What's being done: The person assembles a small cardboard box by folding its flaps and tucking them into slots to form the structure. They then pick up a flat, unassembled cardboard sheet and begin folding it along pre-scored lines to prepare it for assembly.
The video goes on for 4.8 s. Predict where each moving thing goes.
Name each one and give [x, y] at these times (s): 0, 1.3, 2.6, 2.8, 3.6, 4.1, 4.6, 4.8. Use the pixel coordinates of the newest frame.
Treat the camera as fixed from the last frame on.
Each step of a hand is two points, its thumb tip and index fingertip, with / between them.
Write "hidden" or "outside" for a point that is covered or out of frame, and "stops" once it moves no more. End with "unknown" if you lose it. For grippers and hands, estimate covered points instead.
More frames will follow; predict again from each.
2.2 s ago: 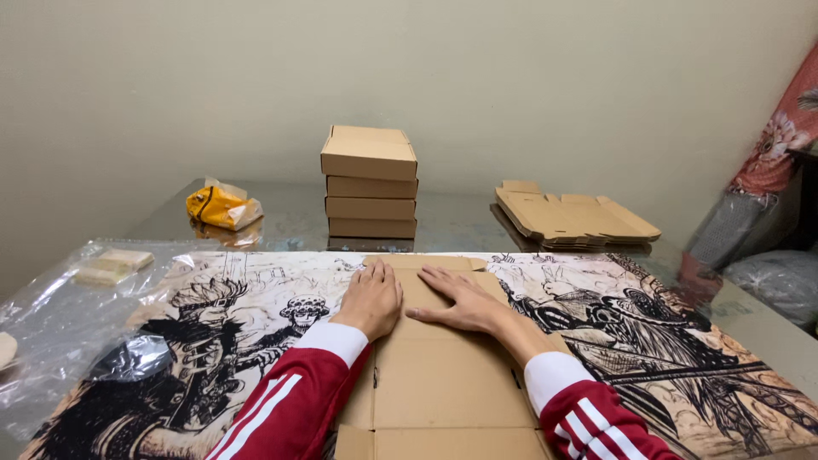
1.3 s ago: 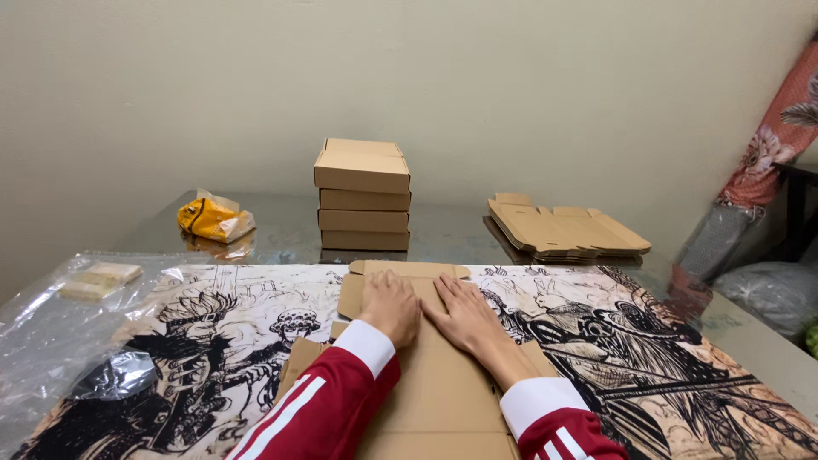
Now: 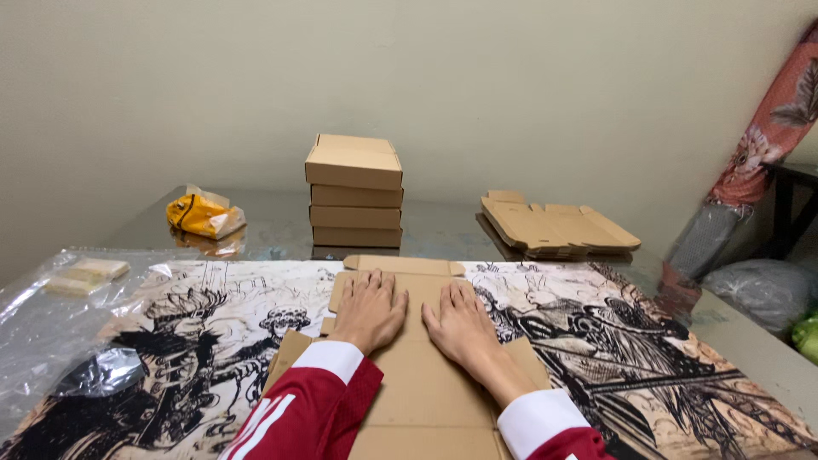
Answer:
flat brown cardboard box blank: [412, 345] [406, 335] [408, 324] [409, 323] [418, 326] stops
left hand: [403, 292]/[393, 276] [386, 297]/[374, 279] [375, 323]/[379, 303] [370, 322]/[380, 309] [345, 332]/[369, 292] [347, 326]/[370, 292] [351, 330]/[371, 294] [355, 328]/[369, 295]
right hand: [425, 305]/[446, 290] [427, 318]/[453, 305] [443, 315]/[453, 317] [438, 322]/[459, 307] [363, 326]/[362, 318] [362, 339]/[347, 318] [376, 344]/[356, 317] [375, 344]/[358, 317]

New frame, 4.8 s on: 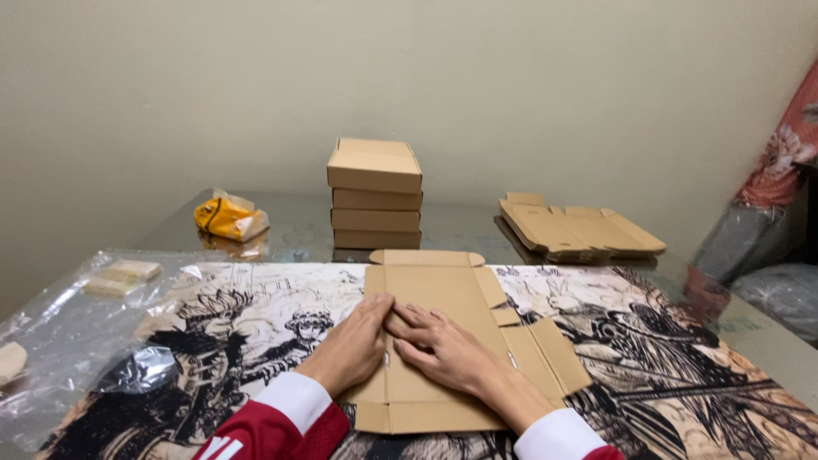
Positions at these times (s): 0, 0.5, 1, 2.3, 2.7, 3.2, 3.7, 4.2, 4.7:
left hand: [377, 328]/[390, 295] [378, 327]/[392, 297] [386, 323]/[393, 297] [402, 323]/[403, 304] [398, 331]/[406, 308] [501, 353]/[493, 309] [522, 364]/[491, 310] [547, 397]/[500, 315] [546, 393]/[499, 314]
right hand: [398, 344]/[381, 317] [398, 345]/[381, 316] [414, 351]/[397, 324] [492, 338]/[489, 311] [485, 336]/[482, 309] [486, 333]/[479, 305] [504, 343]/[489, 313] [532, 358]/[514, 327] [527, 356]/[514, 323]

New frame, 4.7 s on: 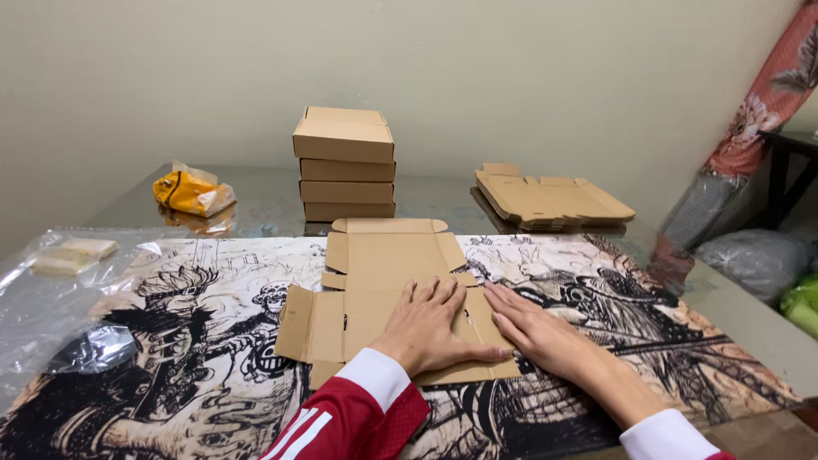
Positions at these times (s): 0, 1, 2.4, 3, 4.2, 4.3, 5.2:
flat brown cardboard box blank: [400, 293] [400, 296] [404, 296] [409, 298] [435, 300] stops
left hand: [508, 357]/[467, 284] [506, 369]/[463, 278] [422, 347]/[389, 284] [403, 356]/[377, 286] [405, 295]/[384, 259] [383, 275]/[376, 254] [356, 257]/[370, 252]
right hand: [494, 324]/[482, 293] [471, 317]/[463, 290] [485, 361]/[467, 302] [486, 356]/[472, 300] [410, 364]/[410, 288] [398, 363]/[401, 286] [347, 361]/[347, 293]

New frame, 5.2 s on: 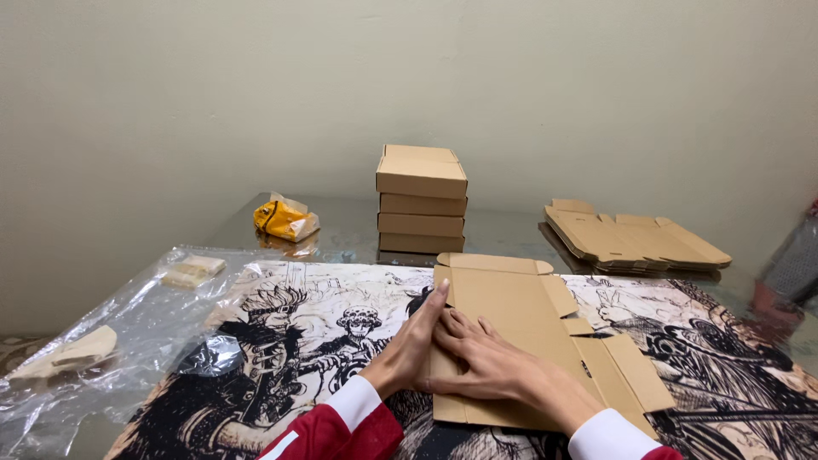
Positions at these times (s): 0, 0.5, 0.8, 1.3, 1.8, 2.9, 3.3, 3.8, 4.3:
flat brown cardboard box blank: [509, 335] [515, 336] [519, 339] [518, 339] [513, 337] [531, 359] [524, 350] stops
left hand: [443, 288]/[447, 283] [490, 331]/[461, 302] [497, 342]/[462, 306] [500, 352]/[464, 313] [505, 368]/[465, 318] [548, 445]/[565, 437] [461, 315]/[448, 302] [448, 307]/[442, 295] [442, 301]/[437, 292]
right hand: [423, 388]/[422, 320] [444, 395]/[444, 322] [452, 422]/[451, 320] [497, 371]/[488, 330] [536, 352]/[557, 326] [492, 315]/[503, 301] [480, 317]/[479, 295] [447, 313]/[442, 296] [435, 325]/[437, 303]

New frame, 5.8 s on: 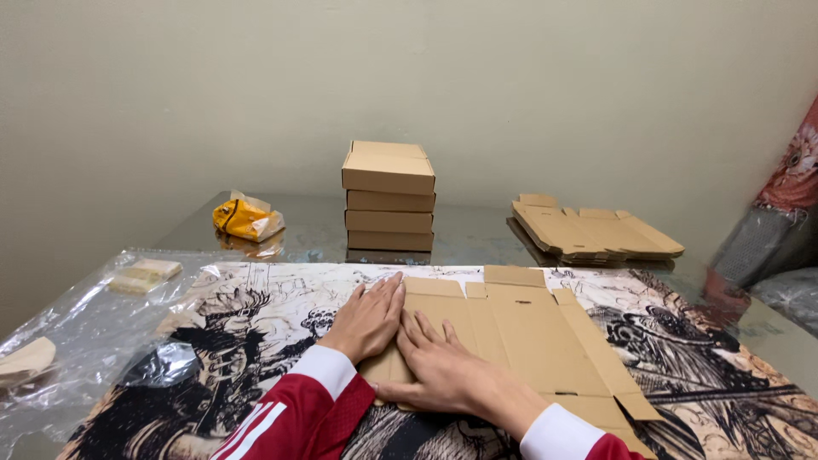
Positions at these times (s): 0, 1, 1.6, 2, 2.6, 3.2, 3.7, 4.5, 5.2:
flat brown cardboard box blank: [486, 340] [484, 334] [472, 334] [474, 336] [470, 334] [455, 345] [451, 346] stops
left hand: [401, 295]/[400, 272] [410, 302]/[404, 282] [431, 324]/[423, 299] [449, 337]/[432, 303] [490, 371]/[467, 321] [477, 401]/[444, 334] [461, 315]/[467, 290] [469, 314]/[461, 292] [477, 317]/[463, 300]
right hand: [372, 392]/[393, 322] [449, 383]/[438, 333] [461, 382]/[445, 334] [487, 386]/[472, 335] [486, 354]/[467, 326] [448, 319]/[441, 294] [456, 325]/[444, 295] [470, 310]/[464, 288] [499, 312]/[497, 293]

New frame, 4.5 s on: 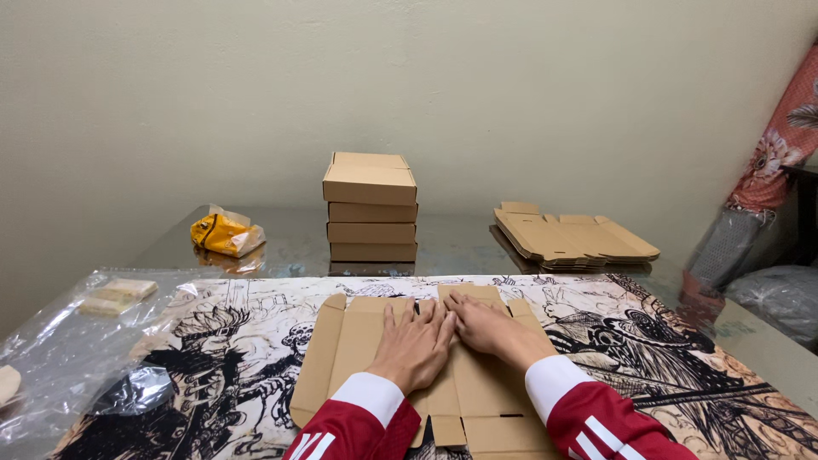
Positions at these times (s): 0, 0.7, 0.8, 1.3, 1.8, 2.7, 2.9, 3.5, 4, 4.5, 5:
flat brown cardboard box blank: [435, 362] [434, 360] [434, 358] [433, 355] [435, 351] [429, 343] [430, 341] [431, 340] [431, 339] [433, 339] [438, 338]
left hand: [451, 324]/[443, 301] [459, 327]/[445, 310] [460, 326]/[445, 308] [472, 325]/[455, 307] [476, 325]/[464, 309] [470, 319]/[463, 306] [468, 316]/[466, 307] [467, 345]/[447, 316] [457, 338]/[446, 312] [462, 358]/[444, 342] [475, 404]/[455, 331]
right hand: [453, 318]/[447, 297] [481, 320]/[480, 301] [483, 321]/[480, 300] [479, 312]/[470, 308] [504, 326]/[503, 311] [482, 317]/[477, 302] [490, 321]/[490, 304] [508, 332]/[502, 325] [490, 395]/[492, 338] [506, 414]/[499, 355] [550, 407]/[533, 362]

